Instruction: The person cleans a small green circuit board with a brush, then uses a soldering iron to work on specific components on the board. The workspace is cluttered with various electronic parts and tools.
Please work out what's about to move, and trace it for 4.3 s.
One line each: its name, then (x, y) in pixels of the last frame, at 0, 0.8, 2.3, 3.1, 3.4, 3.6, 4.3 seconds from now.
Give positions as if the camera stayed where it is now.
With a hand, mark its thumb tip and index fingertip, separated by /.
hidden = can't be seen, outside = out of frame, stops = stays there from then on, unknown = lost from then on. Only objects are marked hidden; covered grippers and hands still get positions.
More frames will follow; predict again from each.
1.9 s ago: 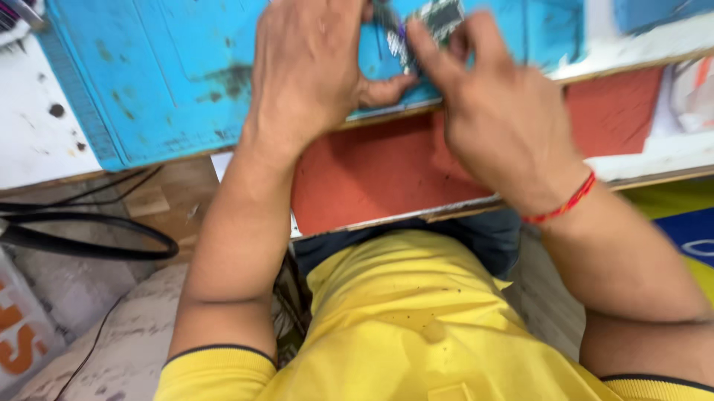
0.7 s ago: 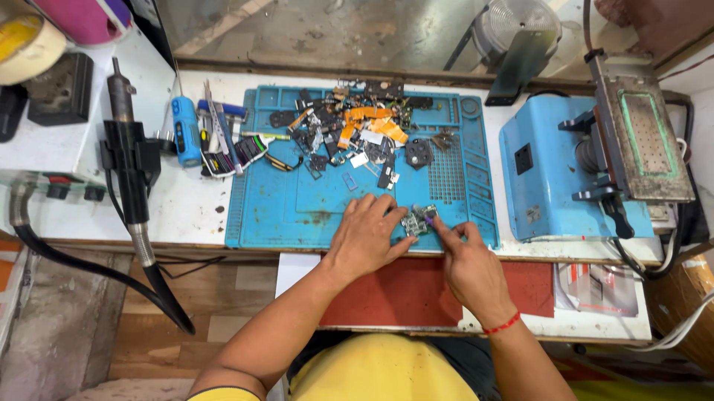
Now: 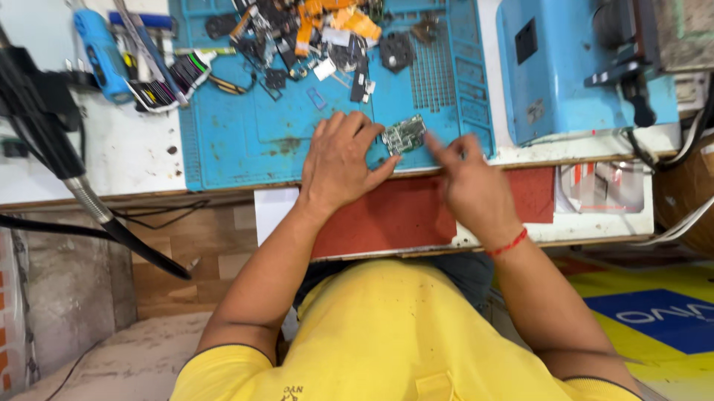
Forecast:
purple toothbrush: (427, 136) (409, 155) (410, 144) (414, 131) (405, 148) (415, 148) (428, 130)

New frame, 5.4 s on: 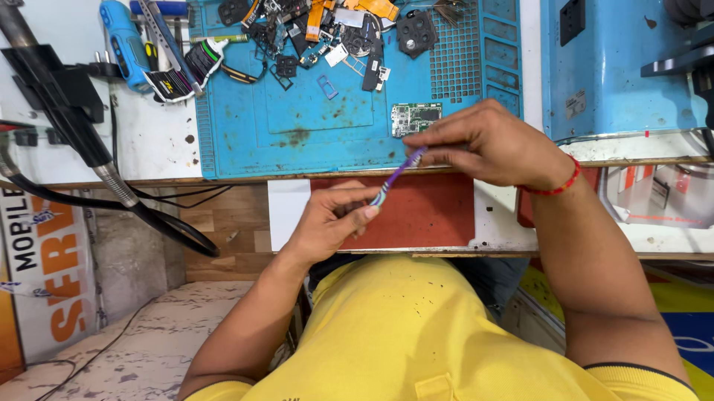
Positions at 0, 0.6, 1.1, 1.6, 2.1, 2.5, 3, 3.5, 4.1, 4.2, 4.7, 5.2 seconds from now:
purple toothbrush: (395, 176) (397, 137) (393, 160) (393, 131) (397, 111) (394, 137) (388, 103) (392, 137) (389, 135) (390, 108) (383, 128) (390, 126)
small green circuit board: (416, 119) (423, 103) (415, 121) (417, 105) (413, 106) (409, 109) (409, 104) (411, 111) (410, 110) (410, 106) (403, 110) (414, 111)
left hand: (373, 211)/(382, 191) (376, 181)/(384, 146) (375, 178)/(374, 153) (378, 178)/(372, 165) (389, 173)/(386, 171) (382, 170)/(381, 156) (387, 166)/(385, 164) (380, 166)/(376, 164) (377, 175)/(375, 179) (382, 174)/(379, 176) (376, 176)/(377, 171) (378, 164)/(375, 151)
right hand: (427, 156)/(411, 134) (434, 127)/(439, 86) (426, 132)/(431, 93) (428, 129)/(434, 92) (425, 132)/(423, 99) stops

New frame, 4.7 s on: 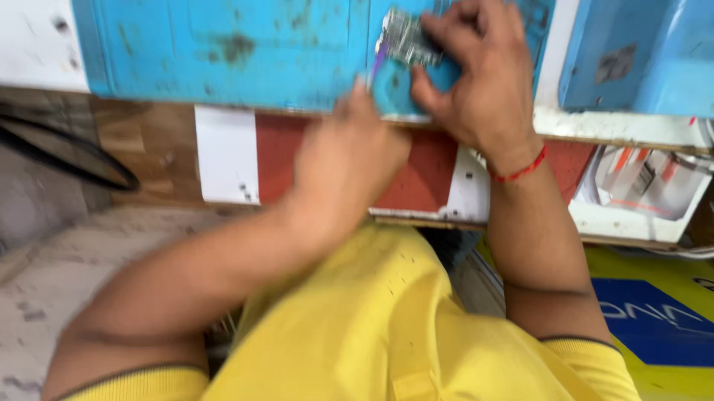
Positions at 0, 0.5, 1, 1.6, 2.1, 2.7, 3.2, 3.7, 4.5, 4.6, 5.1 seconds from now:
purple toothbrush: (377, 62) (387, 61) (380, 40) (380, 76) (408, 115) (431, 144) (476, 125) (433, 105) (441, 128) (481, 80) (443, 103)
small green circuit board: (411, 40) (425, 46) (412, 42) (417, 35) (423, 55) (423, 55) (435, 76) (451, 75) (440, 92) (453, 71) (452, 75)
left hand: (359, 128)/(361, 121) (363, 112)/(362, 94) (371, 109)/(370, 103) (361, 131)/(355, 108) (399, 151)/(415, 143) (422, 137)/(434, 138) (419, 94)/(429, 26) (427, 115)/(439, 41) (435, 113)/(436, 41) (432, 115)/(432, 47) (433, 109)/(431, 47)
right hand: (431, 76)/(437, 30) (433, 73)/(439, 27) (433, 78)/(438, 32) (434, 75)/(441, 29) (416, 148)/(414, 119) (420, 184)/(432, 150) (497, 184)/(501, 152) (461, 173)/(448, 115) (473, 153)/(465, 101) (468, 152)/(466, 100) (469, 147)/(465, 96)

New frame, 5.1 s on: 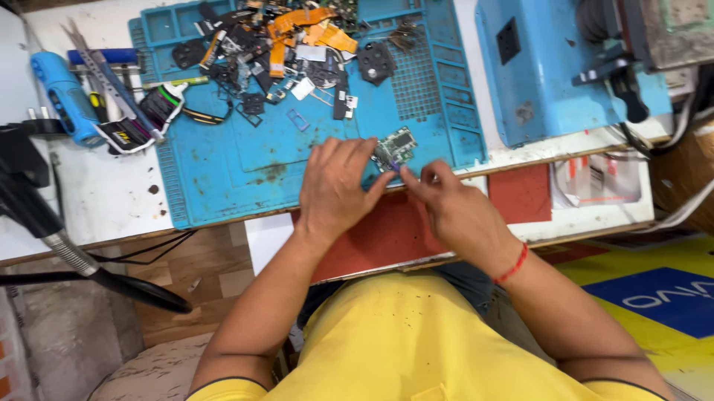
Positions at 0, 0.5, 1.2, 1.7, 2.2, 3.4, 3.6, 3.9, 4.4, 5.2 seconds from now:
purple toothbrush: (396, 167) (412, 155) (409, 138) (409, 147) (404, 151) (380, 174) (418, 166) (393, 144) (418, 142) (395, 163)
small green circuit board: (394, 148) (393, 145) (386, 141) (384, 144) (392, 142) (369, 166) (369, 166) (369, 166) (391, 143) (395, 141)
left hand: (391, 173)/(374, 136) (387, 175)/(374, 135) (385, 172)/(369, 131) (382, 173)/(368, 134) (384, 170)/(370, 135) (481, 293)/(473, 255) (484, 302)/(474, 263) (492, 322)/(487, 285) (385, 164)/(366, 130) (384, 168)/(368, 138)
right hand: (426, 190)/(409, 158) (433, 181)/(409, 154) (435, 185)/(408, 158) (434, 189)/(405, 163) (431, 182)/(405, 155) (417, 193)/(392, 174) (440, 188)/(414, 167) (422, 173)/(403, 156) (440, 170)/(420, 144) (428, 185)/(410, 157)

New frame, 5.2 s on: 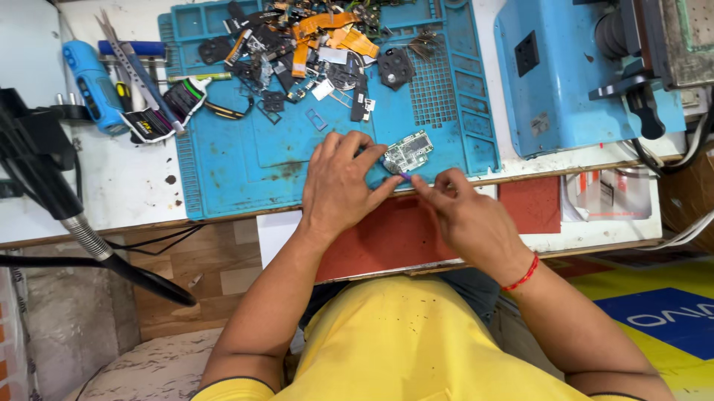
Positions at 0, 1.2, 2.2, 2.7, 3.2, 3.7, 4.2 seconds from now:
purple toothbrush: (406, 176) (427, 152) (387, 149) (423, 148) (402, 172) (425, 161) (435, 172)
right hand: (438, 200)/(421, 171) (448, 199)/(427, 171) (433, 198)/(404, 167) (440, 196)/(422, 169) (442, 195)/(421, 167) (461, 197)/(436, 166) (449, 192)/(433, 153)

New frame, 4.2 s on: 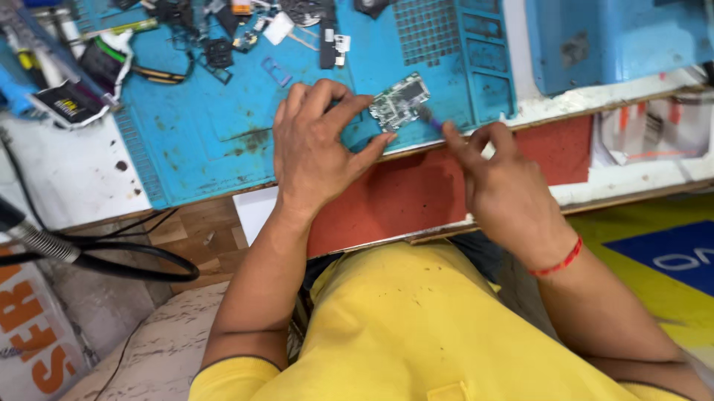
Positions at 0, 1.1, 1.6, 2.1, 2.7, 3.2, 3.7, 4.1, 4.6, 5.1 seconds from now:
purple toothbrush: (436, 125) (424, 85) (411, 94) (410, 113) (420, 64) (412, 93) (399, 111) (409, 97) (402, 129) (402, 114)
small green circuit board: (399, 102) (395, 97) (390, 105) (399, 92) (393, 88) (395, 90) (392, 91) (388, 92) (395, 103) (391, 95)
right hand: (455, 148)/(432, 100) (458, 150)/(426, 111) (453, 141)/(415, 107) (460, 131)/(419, 97) (458, 144)/(426, 98) (454, 150)/(420, 110) (444, 135)/(406, 100) (451, 141)/(412, 111) (454, 144)/(417, 115) (451, 145)/(415, 108)

